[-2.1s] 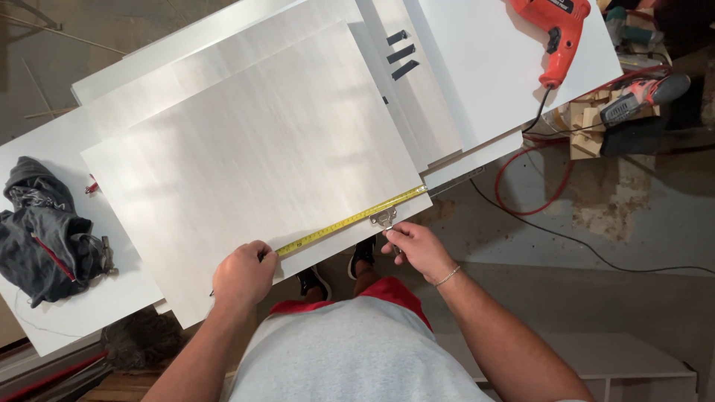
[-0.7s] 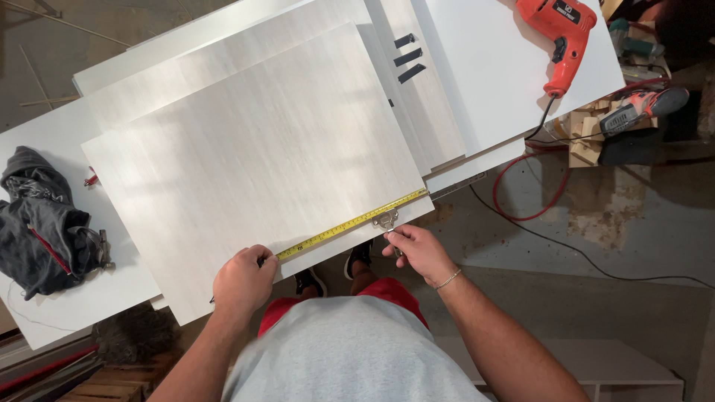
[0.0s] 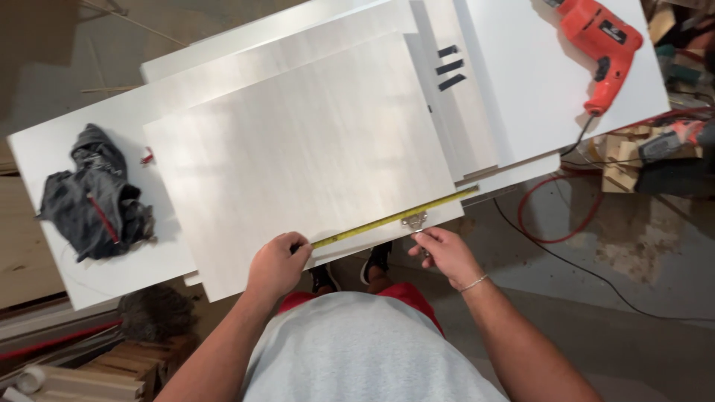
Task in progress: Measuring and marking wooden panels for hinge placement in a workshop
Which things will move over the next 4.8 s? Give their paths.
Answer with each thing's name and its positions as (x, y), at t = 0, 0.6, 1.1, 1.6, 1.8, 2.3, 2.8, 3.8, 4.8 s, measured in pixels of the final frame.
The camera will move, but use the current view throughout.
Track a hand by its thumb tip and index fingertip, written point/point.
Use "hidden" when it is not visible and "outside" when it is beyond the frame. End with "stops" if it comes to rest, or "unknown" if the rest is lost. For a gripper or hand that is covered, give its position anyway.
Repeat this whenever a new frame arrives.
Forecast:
yellow tape measure: (380, 222) (202, 299) (156, 306) (158, 304) (158, 305) (155, 309) (157, 307) (160, 306) (153, 308)
metal cabinet hinge: (416, 224) (421, 223) (285, 272) (272, 276) (272, 275) (266, 277) (266, 278) (258, 279) (266, 276)
left hand: (310, 249)/(308, 250) (124, 331)/(131, 332) (79, 337)/(88, 338) (79, 330)/(88, 331) (77, 332)/(87, 333) (72, 338)/(82, 340) (73, 336)/(83, 339) (84, 332)/(88, 343) (75, 336)/(83, 339)
right hand: (418, 236)/(414, 237) (419, 236)/(415, 236) (277, 290)/(278, 288) (261, 293)/(262, 291) (263, 291)/(264, 290) (256, 293)/(256, 293) (256, 294)/(257, 292) (248, 295)/(248, 296) (256, 292)/(258, 290)

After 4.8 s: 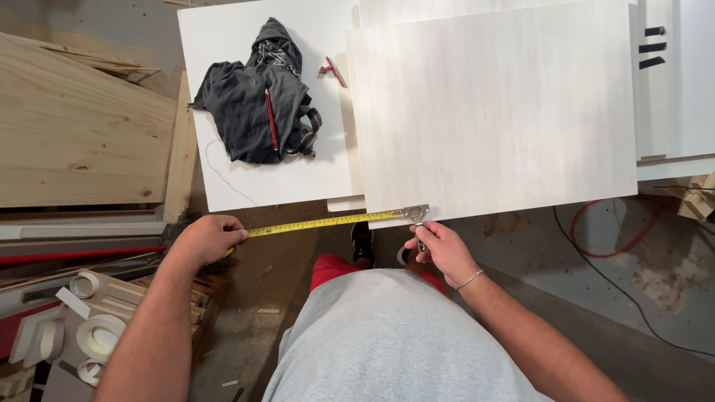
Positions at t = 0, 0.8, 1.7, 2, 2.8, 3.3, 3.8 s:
yellow tape measure: (315, 223) (317, 223) (323, 178) (334, 168) (303, 198) (277, 203) (403, 178)
metal cabinet hinge: (417, 218) (417, 217) (469, 138) (469, 128) (472, 115) stops
red pencil: (271, 119) (271, 119) (271, 119) (271, 119) (269, 149) (273, 164) (506, 100)
left hand: (243, 234)/(244, 240) (245, 233)/(245, 239) (270, 227)/(273, 229) (303, 232)/(307, 242) (304, 265)/(313, 273) (274, 273)/(281, 283) (351, 246)/(342, 241)
right hand: (420, 229)/(413, 229) (420, 229)/(413, 229) (467, 153)/(467, 152) (471, 134)/(487, 140) (263, 127)/(268, 133) (265, 145)/(272, 146) (492, 98)/(479, 88)

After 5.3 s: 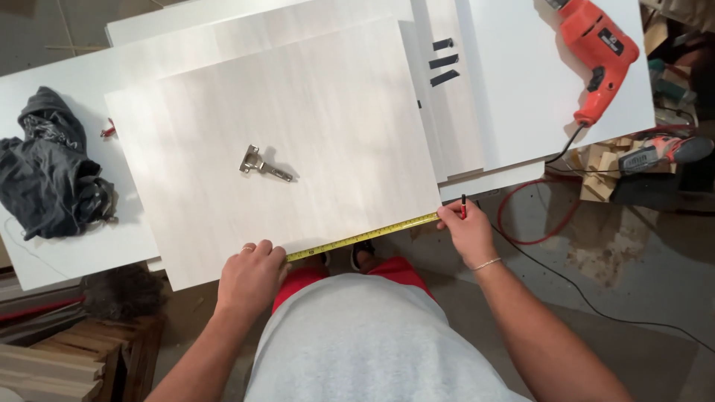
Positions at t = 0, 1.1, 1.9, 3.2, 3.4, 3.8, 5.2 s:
yellow tape measure: (357, 238) (361, 236) (357, 237) (333, 243) (325, 244) (307, 251) (353, 236)
metal cabinet hinge: (263, 165) (263, 165) (263, 165) (258, 164) (256, 164) (326, 235) (404, 222)
red pencil: (463, 208) (474, 204) (444, 203) (281, 173) (269, 168) (351, 238) (427, 232)
right hand: (440, 210)/(442, 212) (456, 201)/(453, 208) (429, 201)/(423, 202) (284, 182)/(290, 168) (272, 178)/(284, 172) (339, 252)/(347, 244) (405, 241)/(409, 235)

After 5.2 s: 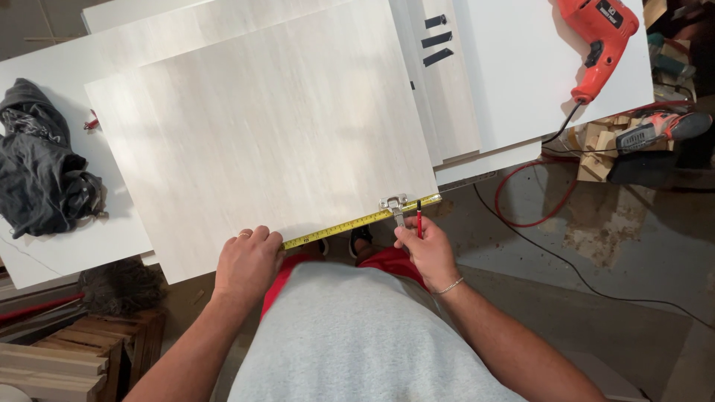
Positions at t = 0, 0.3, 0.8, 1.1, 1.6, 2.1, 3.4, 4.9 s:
metal cabinet hinge: (397, 210) (410, 197) (397, 209) (397, 209) (396, 209) (395, 209) (385, 157) (385, 157)
red pencil: (420, 220) (436, 213) (420, 220) (418, 221) (417, 220) (417, 220) (429, 194) (463, 184)
right hand: (398, 229)/(402, 223) (413, 217)/(416, 212) (401, 228)/(404, 222) (400, 228)/(402, 223) (399, 228)/(401, 225) (398, 228)/(400, 225) (414, 186)/(403, 202) (445, 175)/(433, 190)

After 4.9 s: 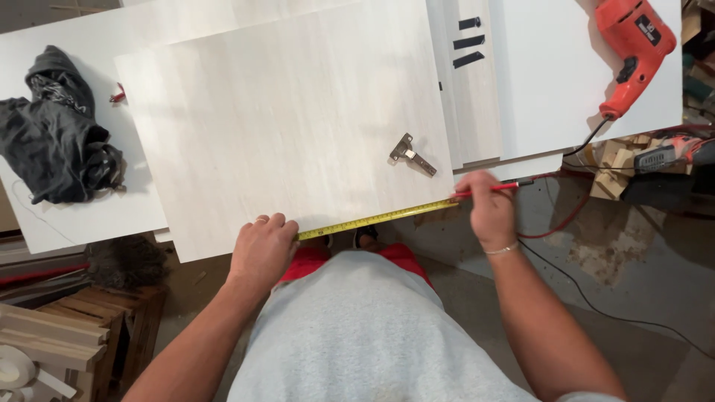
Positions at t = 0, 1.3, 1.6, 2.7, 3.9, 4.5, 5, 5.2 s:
yellow tape measure: (371, 220) (256, 244) (244, 239) (243, 237) (245, 237) (240, 238) (198, 245) (196, 247)
red pencil: (487, 190) (312, 231) (317, 223) (316, 217) (316, 216) (276, 225) (247, 253) (244, 252)
left hand: (295, 246)/(290, 240) (191, 261)/(199, 264) (167, 254)/(166, 246) (166, 253)/(163, 251) (292, 254)/(301, 229) (296, 255)/(307, 240) (224, 250)/(247, 229) (225, 247)/(235, 250)
right hand: (470, 179)/(456, 194) (318, 243)/(327, 245) (321, 234)/(331, 234) (312, 230)/(333, 229) (311, 232)/(335, 230) (253, 224)/(252, 241) (246, 231)/(264, 219) (239, 230)/(255, 217)

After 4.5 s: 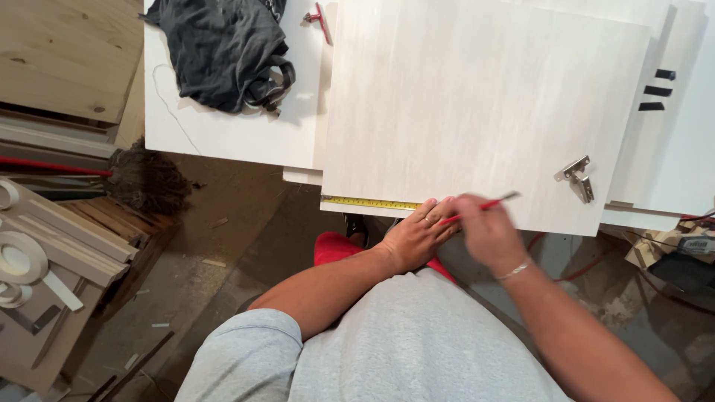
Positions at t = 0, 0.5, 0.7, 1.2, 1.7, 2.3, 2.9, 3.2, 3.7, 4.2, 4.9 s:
yellow tape measure: (380, 203) (357, 199) (356, 200) (355, 201) (354, 201) (350, 199) (357, 200) (360, 207) (377, 210) (378, 243) (382, 230)
red pencil: (483, 207) (402, 221) (401, 220) (397, 221) (396, 220) (391, 218) (393, 214) (395, 214) (419, 232) (408, 258) (425, 205)
left hand: (439, 238)/(457, 226) (388, 212)/(414, 198) (386, 210)/(401, 215) (389, 214)/(407, 207) (388, 214)/(407, 203) (379, 206)/(390, 210) (411, 258)/(412, 246) (427, 280)/(422, 268) (391, 275)/(384, 268) (387, 269)/(383, 271) (361, 258)/(372, 270)
right hand: (457, 198)/(438, 214) (408, 200)/(435, 194) (403, 197)/(427, 189) (395, 195)/(411, 187) (387, 195)/(394, 191) (381, 200)/(380, 202) (397, 201)/(395, 212) (391, 212)/(390, 208) (397, 233)/(396, 232) (376, 260)/(382, 254) (384, 201)/(384, 208)

